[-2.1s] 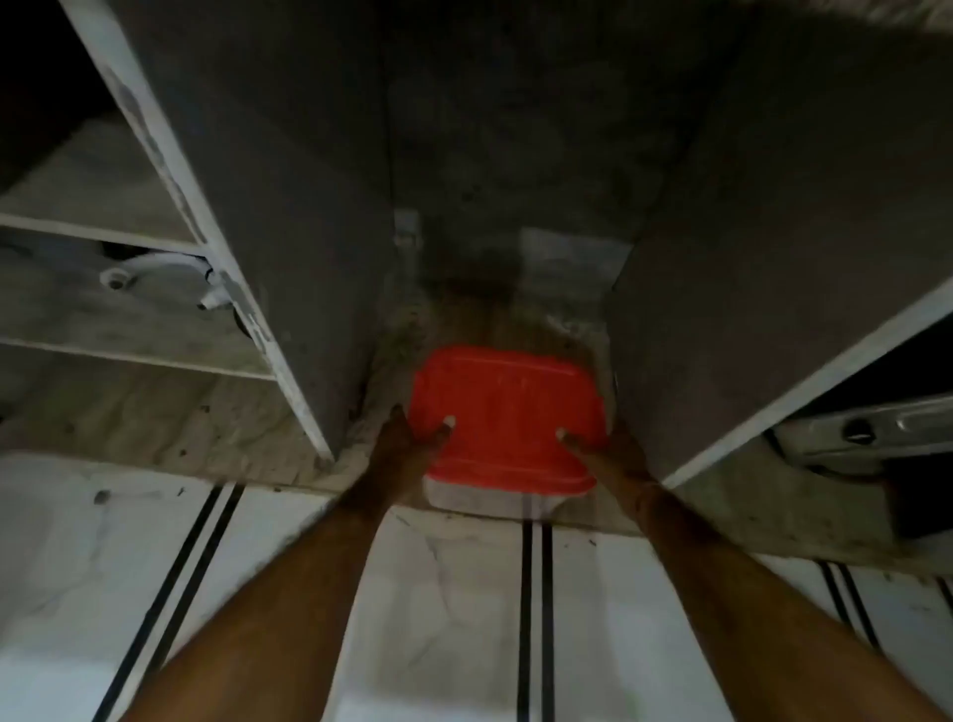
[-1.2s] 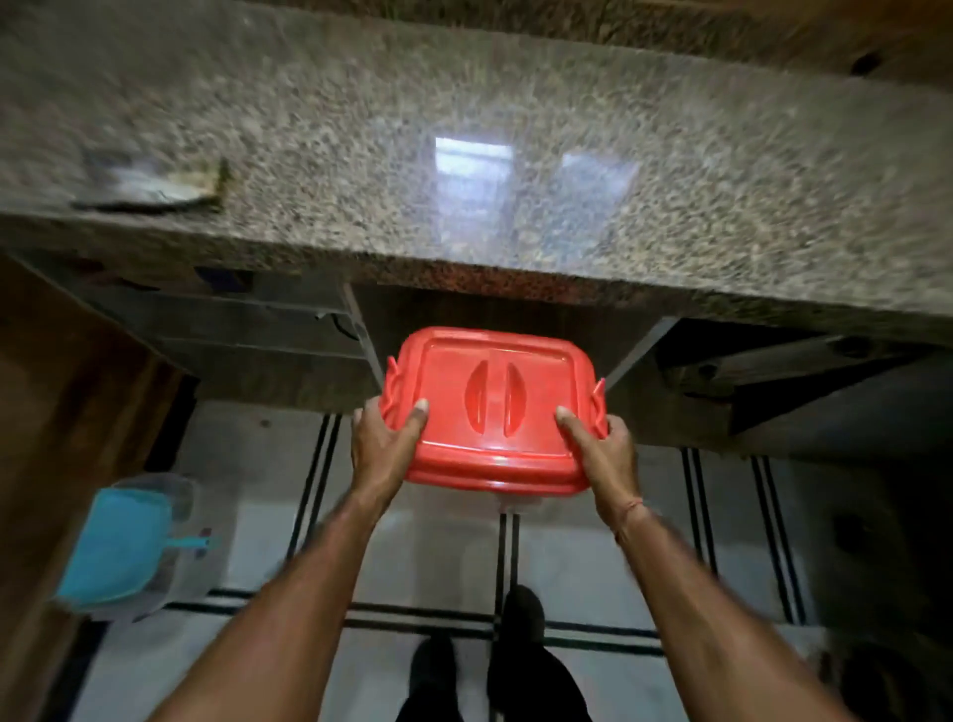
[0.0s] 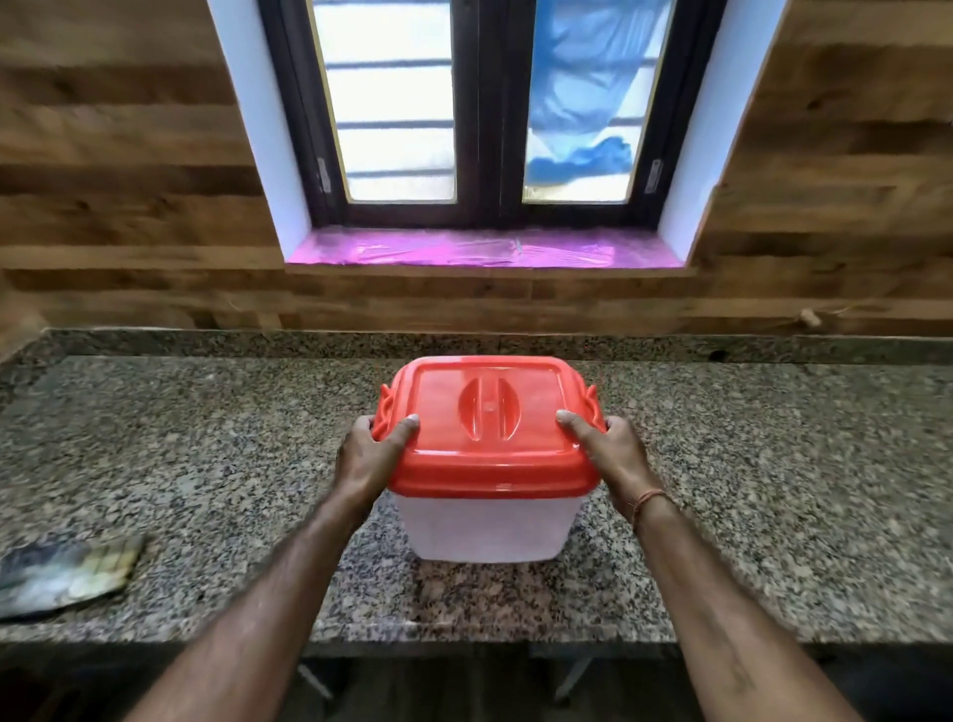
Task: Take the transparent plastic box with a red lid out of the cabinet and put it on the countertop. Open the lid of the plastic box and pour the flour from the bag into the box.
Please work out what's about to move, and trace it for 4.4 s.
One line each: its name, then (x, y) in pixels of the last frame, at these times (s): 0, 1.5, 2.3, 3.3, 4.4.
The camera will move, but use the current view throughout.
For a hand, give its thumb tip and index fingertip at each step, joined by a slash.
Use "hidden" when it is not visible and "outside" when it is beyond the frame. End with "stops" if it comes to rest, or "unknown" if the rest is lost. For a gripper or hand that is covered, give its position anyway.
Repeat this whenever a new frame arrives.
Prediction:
transparent plastic box: (488, 509) (475, 469) stops
red plastic lid: (488, 420) (482, 407) (476, 382) (703, 458) (693, 495)
left hand: (413, 413)/(388, 416) (425, 383)/(388, 374) (412, 361)/(385, 364) (606, 411)/(578, 375) (541, 368)/(500, 336)
right hand: (561, 413)/(581, 424) (562, 390)/(574, 406) (555, 370)/(591, 358) (745, 465)/(754, 454) (634, 344)/(635, 335)

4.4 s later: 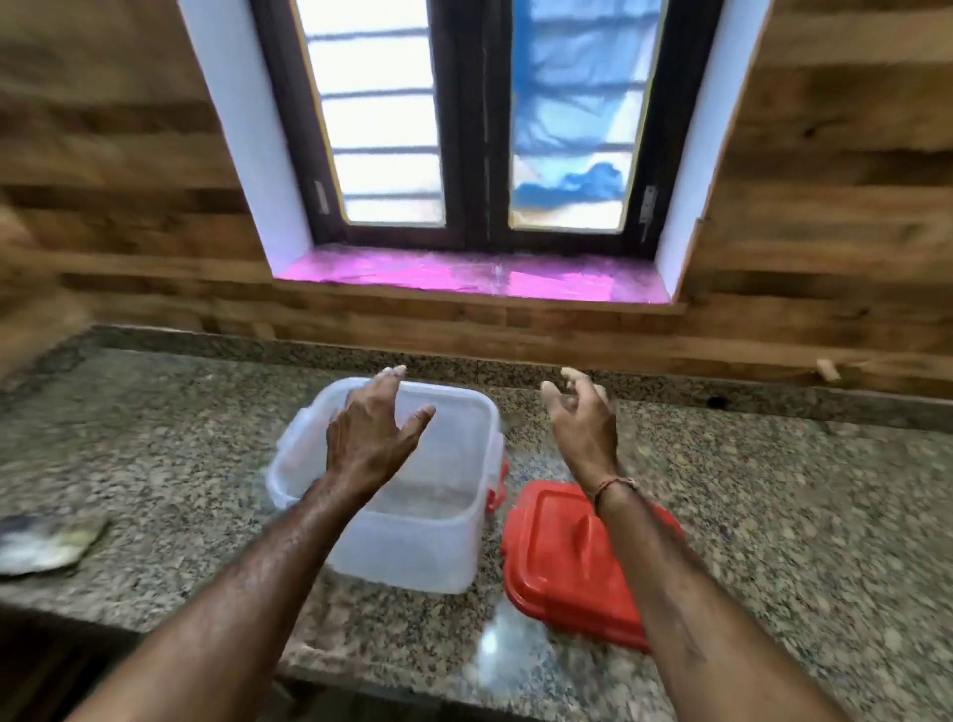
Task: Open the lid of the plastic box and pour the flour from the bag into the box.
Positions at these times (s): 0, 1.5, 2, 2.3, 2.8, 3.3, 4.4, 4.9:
white zippered flour bag: hidden outside outside outside outside (147, 363) (165, 475) (166, 475)
left hand: (430, 405)/(399, 368) outside outside outside outside (35, 292)/(5, 310) (22, 465)/(21, 475) (41, 508)/(35, 514)
right hand: (544, 387)/(559, 377) outside outside outside outside (154, 273)/(173, 276) outside/(24, 511) (24, 494)/(41, 503)

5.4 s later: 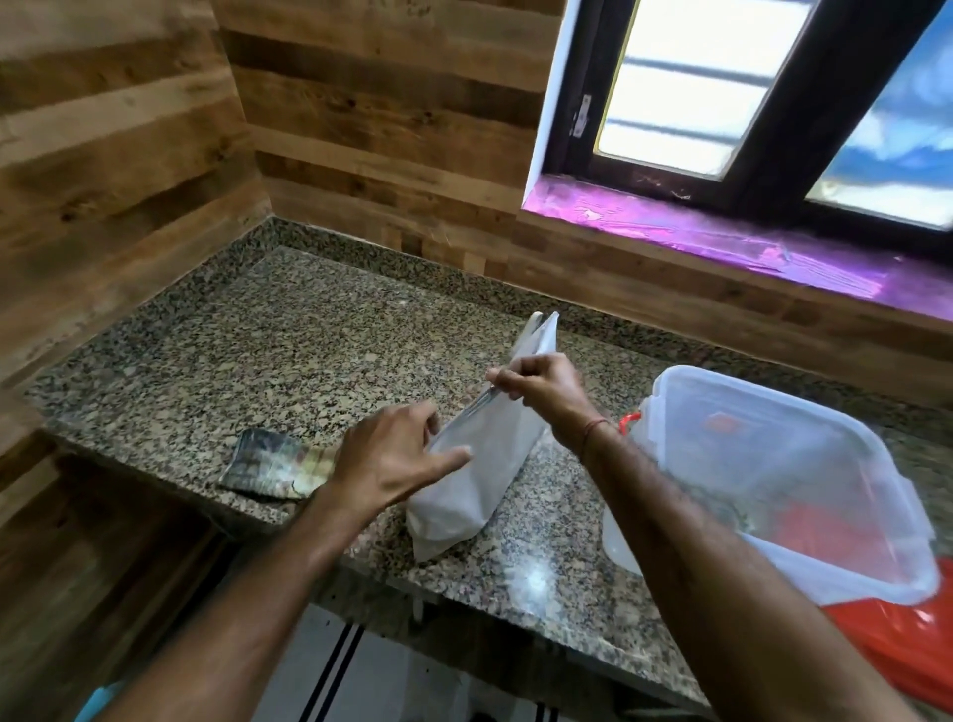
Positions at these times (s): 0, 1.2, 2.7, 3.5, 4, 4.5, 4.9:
white zippered flour bag: (484, 454) (485, 463) (487, 458) (479, 459) (476, 475) (479, 403) (626, 306)
left hand: (466, 448)/(433, 438) (515, 424)/(501, 413) (478, 499)/(425, 466) (419, 456)/(448, 497) (444, 504)/(447, 516) (446, 416)/(437, 404) (584, 307)/(545, 293)
right hand: (488, 373)/(499, 387) (519, 358)/(533, 376) (541, 350)/(541, 342) (483, 377)/(520, 386) unknown

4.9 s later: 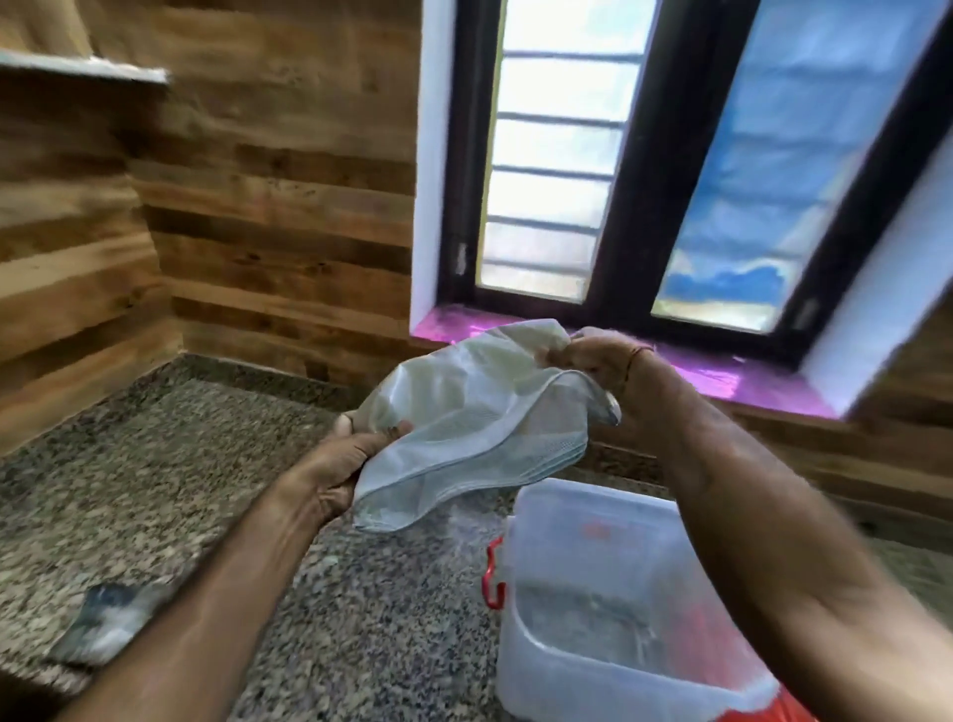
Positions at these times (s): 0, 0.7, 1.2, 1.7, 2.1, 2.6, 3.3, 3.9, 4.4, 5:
white zippered flour bag: (474, 421) (609, 489) (623, 514) (637, 527) (630, 524) (642, 539) (643, 544) (650, 544) (663, 536) (657, 551)
left hand: (409, 429)/(386, 416) (565, 514)/(517, 467) (561, 570)/(538, 509) (591, 542)/(550, 526) (570, 540)/(468, 474) (560, 501)/(548, 490) (556, 493)/(553, 497) (678, 470)/(644, 456) (670, 451)/(653, 460) (673, 459)/(658, 467)
right hand: (549, 367)/(549, 367) (678, 451)/(672, 450) (723, 468)/(676, 462) (731, 470)/(693, 460) (747, 457)/(708, 444) (734, 463)/(735, 456) (709, 485)/(717, 483) (684, 445)/(691, 448) (758, 435)/(721, 414) (730, 434)/(710, 407)

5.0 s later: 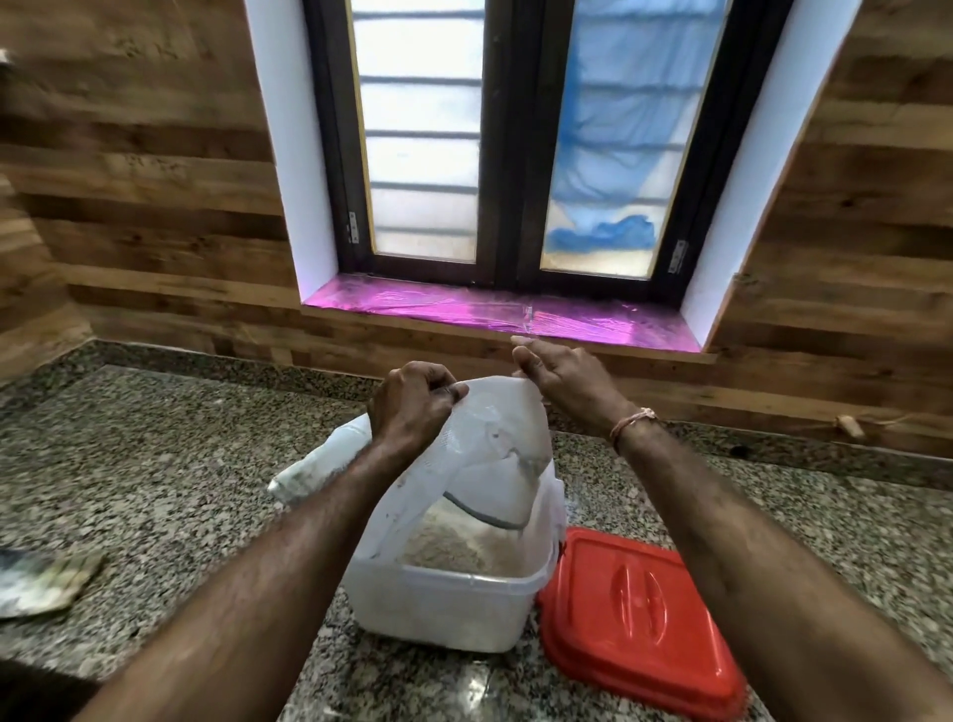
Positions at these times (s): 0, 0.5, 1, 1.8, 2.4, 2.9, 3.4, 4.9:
white zippered flour bag: (454, 464) (449, 451) (436, 464) (435, 445) (441, 441) (440, 443) (441, 434) (433, 440)
left hand: (465, 381)/(457, 391) (425, 395)/(407, 386) (378, 421)/(366, 411) (347, 446)/(358, 456) (363, 471)/(345, 492) (363, 466)/(354, 482) (358, 427)/(294, 392) (340, 401)/(333, 389)
right hand: (514, 354)/(514, 336) (503, 379)/(504, 381) (458, 394)/(454, 396) (389, 365)/(400, 371) (410, 352)/(419, 363) (353, 358)/(369, 362) (373, 346)/(378, 353) (536, 406)/(537, 396)

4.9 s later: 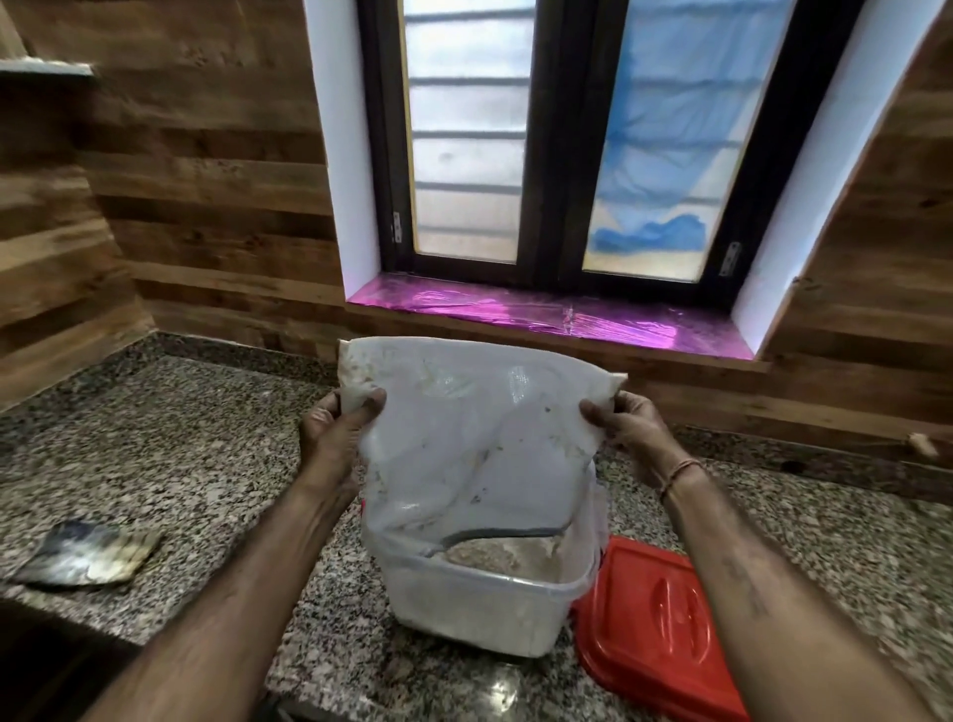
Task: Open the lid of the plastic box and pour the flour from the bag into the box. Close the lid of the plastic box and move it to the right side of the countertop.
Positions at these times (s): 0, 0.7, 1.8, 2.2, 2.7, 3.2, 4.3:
white zippered flour bag: (474, 439) (468, 439) (431, 382) (294, 357) (213, 463) (264, 521) (281, 550)
left hand: (385, 398)/(378, 385) (376, 395)/(359, 387) (399, 306)/(381, 324) (258, 311)/(263, 322) (178, 465)/(156, 462) (242, 531)/(234, 494) (348, 412)/(333, 378)
right hand: (579, 410)/(579, 400) (564, 436)/(563, 426) (546, 395)/(544, 393) (390, 366)/(394, 367) (304, 436)/(312, 434) (311, 536)/(349, 514) (371, 414)/(400, 387)

